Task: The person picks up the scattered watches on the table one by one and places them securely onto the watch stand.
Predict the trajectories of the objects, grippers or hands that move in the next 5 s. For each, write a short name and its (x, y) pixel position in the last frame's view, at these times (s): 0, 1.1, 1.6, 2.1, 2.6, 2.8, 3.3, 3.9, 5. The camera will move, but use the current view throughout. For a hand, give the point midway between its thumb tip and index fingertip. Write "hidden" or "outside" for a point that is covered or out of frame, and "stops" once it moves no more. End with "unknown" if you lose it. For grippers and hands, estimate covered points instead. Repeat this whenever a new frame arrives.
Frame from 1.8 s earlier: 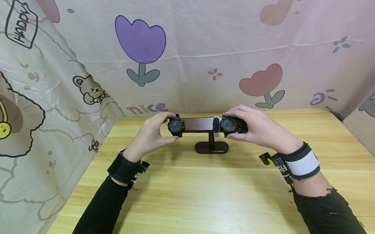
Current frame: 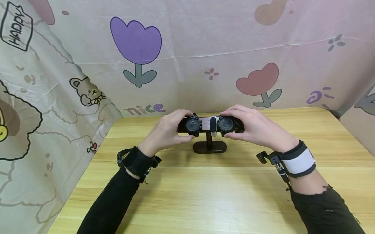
left hand: (196, 127) (203, 127) (203, 127) (203, 128) (203, 127) (203, 127) (197, 127) (182, 131) (152, 134)

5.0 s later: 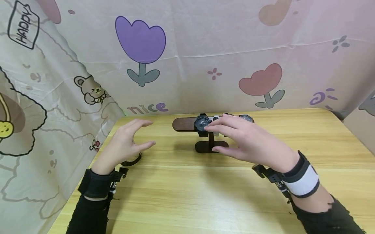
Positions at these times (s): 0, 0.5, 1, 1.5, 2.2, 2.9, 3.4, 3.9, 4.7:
black round-faced sports watch: (132, 159) (132, 159) (132, 159) (132, 159) (132, 159) (130, 156) (132, 154) (136, 151) (142, 149)
left hand: (154, 133) (145, 140) (138, 148) (134, 154) (129, 159) (130, 159) (133, 158) (138, 154) (146, 150)
right hand: (214, 141) (205, 152) (197, 161) (193, 168) stops

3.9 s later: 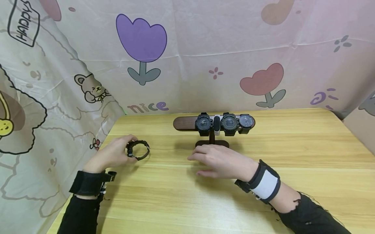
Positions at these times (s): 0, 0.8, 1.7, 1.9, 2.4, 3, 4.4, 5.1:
black round-faced sports watch: (138, 150) (144, 148) (145, 146) (145, 145) (146, 145) (146, 141) (153, 129) (161, 125)
left hand: (138, 153) (146, 149) (149, 147) (149, 146) (150, 146) (149, 141) (157, 130) (165, 126)
right hand: (196, 168) (195, 168) (195, 168) (196, 167) (196, 165) (203, 153) (240, 122) (245, 123)

